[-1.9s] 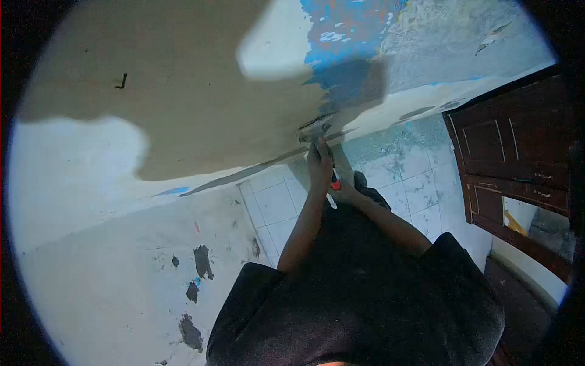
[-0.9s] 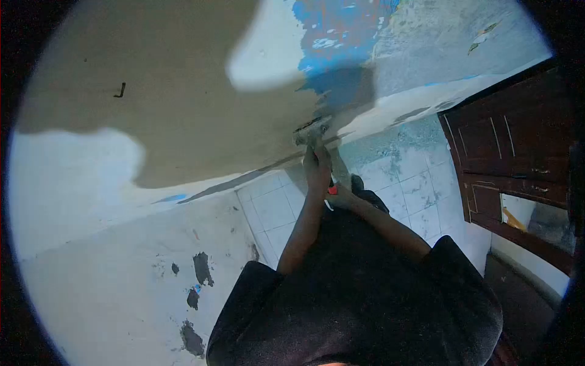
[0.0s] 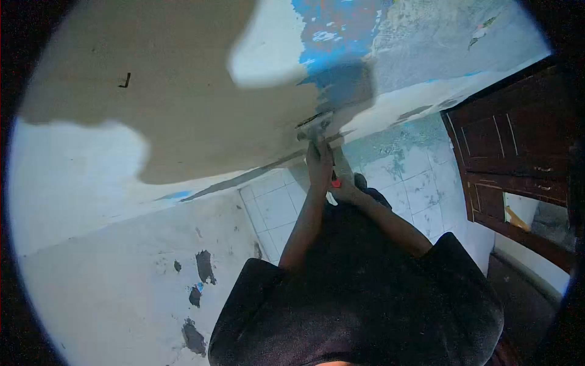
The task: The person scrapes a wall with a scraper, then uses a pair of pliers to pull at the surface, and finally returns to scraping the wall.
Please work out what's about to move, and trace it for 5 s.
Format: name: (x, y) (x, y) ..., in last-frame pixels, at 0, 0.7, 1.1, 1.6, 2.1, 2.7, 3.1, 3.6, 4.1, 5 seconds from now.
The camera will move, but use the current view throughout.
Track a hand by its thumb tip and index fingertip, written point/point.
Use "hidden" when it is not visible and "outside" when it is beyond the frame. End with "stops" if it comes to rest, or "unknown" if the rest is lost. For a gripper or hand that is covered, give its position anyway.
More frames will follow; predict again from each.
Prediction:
metal scraper with red and black handle: (323, 147) (325, 142) (327, 142) (331, 148) (331, 148) (330, 148) (334, 145) (338, 147) (342, 147) (345, 143)
left hand: (319, 137)/(327, 148) (323, 130)/(330, 142) (330, 131)/(335, 144) (329, 137)/(335, 149) (329, 137)/(335, 149) (329, 133)/(336, 146) (336, 130)/(342, 142) (338, 134)/(344, 146) (344, 128)/(349, 143) (346, 128)/(351, 143)
right hand: (325, 187)/(333, 194) (324, 182)/(332, 185) (326, 183)/(333, 186) (332, 190)/(340, 195) (332, 187)/(340, 195) (333, 185)/(341, 191) (334, 180)/(343, 186) (340, 190)/(350, 194) (346, 183)/(350, 182) (348, 182)/(355, 188)

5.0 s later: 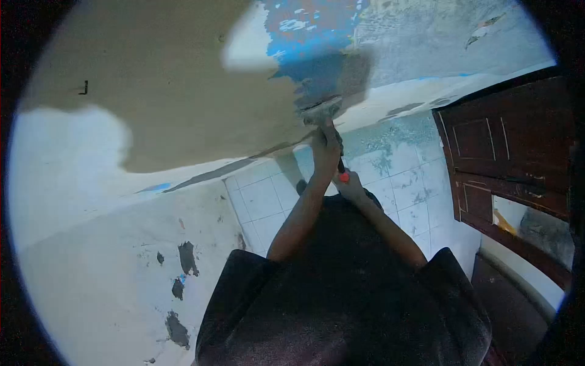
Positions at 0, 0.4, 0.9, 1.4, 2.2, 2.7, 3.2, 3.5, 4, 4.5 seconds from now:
metal scraper with red and black handle: (330, 136) (330, 137) (327, 138) (326, 138) (321, 137) (317, 140) (316, 142) (313, 136) (314, 142) (313, 143)
left hand: (330, 120)/(335, 136) (327, 121)/(335, 138) (327, 122)/(333, 139) (322, 121)/(331, 138) (315, 122)/(325, 140) (311, 125)/(320, 141) (311, 125)/(320, 141) (306, 124)/(317, 138) stops

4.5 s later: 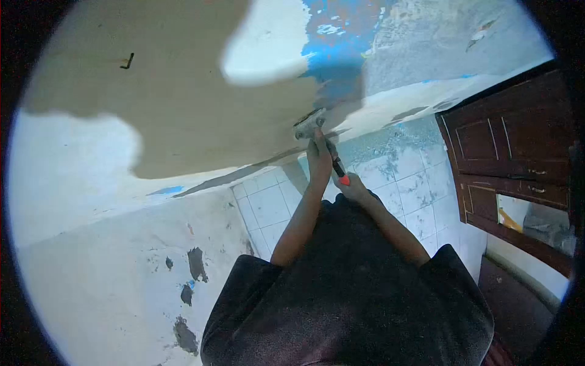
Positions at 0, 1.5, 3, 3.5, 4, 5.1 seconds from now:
metal scraper with red and black handle: (324, 146) (332, 145) (320, 146) (342, 143) (346, 143) (340, 142)
left hand: (317, 131)/(327, 145) (332, 127)/(340, 143) (321, 180)/(335, 176) (339, 177)/(352, 183) (352, 182)/(347, 183) (352, 181)/(341, 178)
right hand: (333, 183)/(342, 186) (331, 186)/(340, 190) (332, 173)/(332, 166) (337, 135)/(335, 139) (339, 135)/(339, 140) (340, 130)/(337, 140)

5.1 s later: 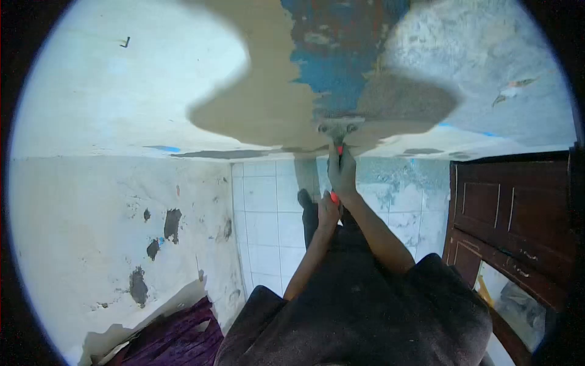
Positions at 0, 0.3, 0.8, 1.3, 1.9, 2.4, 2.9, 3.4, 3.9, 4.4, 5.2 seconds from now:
metal scraper with red and black handle: (338, 156) (332, 150) (334, 158) (334, 151) (334, 153) (336, 155) (334, 154) (341, 155) (344, 156) (348, 156) (358, 158)
left hand: (339, 198)/(330, 192) (339, 196)/(330, 189) (331, 196)/(329, 197) (336, 194)/(328, 192) (336, 197)/(330, 198) (336, 197)/(331, 196) (338, 200)/(330, 197) (341, 205)/(330, 198) (341, 197)/(333, 194) (345, 196)/(339, 196) (351, 197)/(348, 200)
right hand: (337, 145)/(332, 154) (326, 145)/(326, 148) (329, 151)/(327, 154) (328, 145)/(326, 145) (327, 146)/(326, 147) (329, 147)/(328, 151) (325, 147)/(327, 146) (332, 146)/(330, 150) (337, 148)/(334, 153) (341, 147)/(340, 154) (350, 148)/(350, 144)

